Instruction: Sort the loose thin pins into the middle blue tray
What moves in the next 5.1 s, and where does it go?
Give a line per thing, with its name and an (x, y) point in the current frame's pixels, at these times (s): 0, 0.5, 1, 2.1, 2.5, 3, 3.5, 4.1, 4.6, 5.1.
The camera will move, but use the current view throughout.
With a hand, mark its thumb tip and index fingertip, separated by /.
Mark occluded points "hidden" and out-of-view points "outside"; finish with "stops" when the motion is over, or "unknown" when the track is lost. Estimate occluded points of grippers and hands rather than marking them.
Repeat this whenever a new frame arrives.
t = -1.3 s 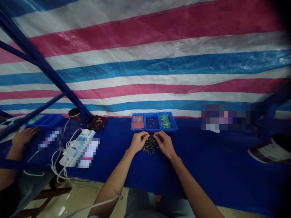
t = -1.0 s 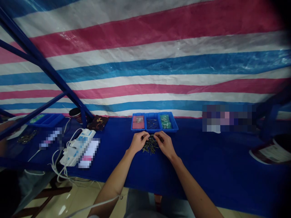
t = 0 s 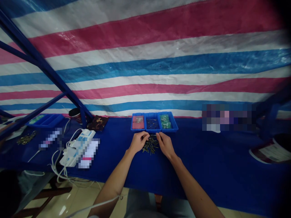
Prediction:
thin metal pin: (154, 134) (156, 125) hidden hidden hidden hidden hidden hidden hidden hidden
thin metal pin: hidden hidden hidden (150, 133) (171, 136) (159, 141) (157, 142) (157, 140) (157, 141) (155, 136)
left hand: (149, 135)/(150, 138) (148, 134)/(149, 137) (148, 134)/(149, 136) (147, 134)/(139, 139) (148, 135)/(140, 140) (145, 134)/(144, 143) (145, 134)/(141, 144) (144, 136)/(142, 144) (147, 134)/(142, 143) (143, 136)/(148, 134)
right hand: (157, 134)/(158, 141) (159, 127)/(158, 124) (157, 147)/(158, 148) (153, 132)/(153, 134) (176, 135)/(175, 138) (163, 138)/(162, 141) (162, 140)/(162, 143) (161, 138)/(162, 141) (162, 139)/(162, 142) (158, 134)/(160, 138)

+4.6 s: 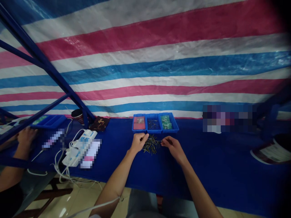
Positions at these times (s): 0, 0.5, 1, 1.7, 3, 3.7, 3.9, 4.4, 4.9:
thin metal pin: (158, 141) (156, 136) (153, 135) stops
left hand: (148, 135)/(143, 143) (144, 136)/(149, 134) (146, 134)/(146, 135) (147, 134)/(148, 136) (144, 133)/(148, 132) (141, 133)/(146, 134) (139, 136)/(141, 143) (141, 135)/(145, 138) (151, 137)/(152, 138)
right hand: (163, 139)/(163, 142) (159, 134)/(161, 138) (157, 134)/(156, 136) stops

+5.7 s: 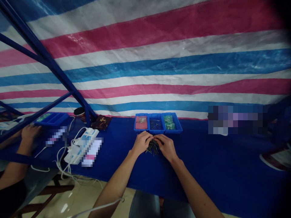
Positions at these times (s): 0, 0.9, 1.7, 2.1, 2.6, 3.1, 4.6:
right hand: (156, 138)/(152, 138) (157, 137)/(157, 144) (157, 139)/(154, 140) (156, 139)/(156, 143) (157, 137)/(157, 143) (156, 138)/(156, 142) (157, 138)/(156, 138)

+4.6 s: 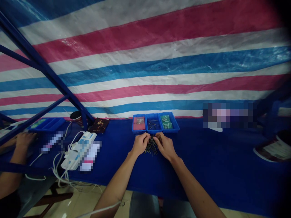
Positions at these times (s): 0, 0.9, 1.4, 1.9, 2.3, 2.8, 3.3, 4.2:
right hand: (155, 138)/(155, 138) (157, 136)/(159, 144) (155, 137)/(158, 144) (156, 138)/(152, 139) (155, 137)/(157, 143) (160, 134)/(159, 141) (156, 137)/(153, 139) (161, 135)/(160, 136)

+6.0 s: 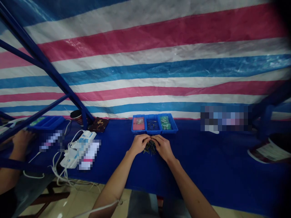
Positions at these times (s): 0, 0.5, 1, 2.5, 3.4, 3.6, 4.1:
right hand: (154, 139)/(149, 138) (154, 138)/(151, 140) (153, 138)/(154, 143) (153, 138)/(151, 137) (153, 138)/(152, 137) (154, 137)/(152, 138) (154, 136)/(155, 143)

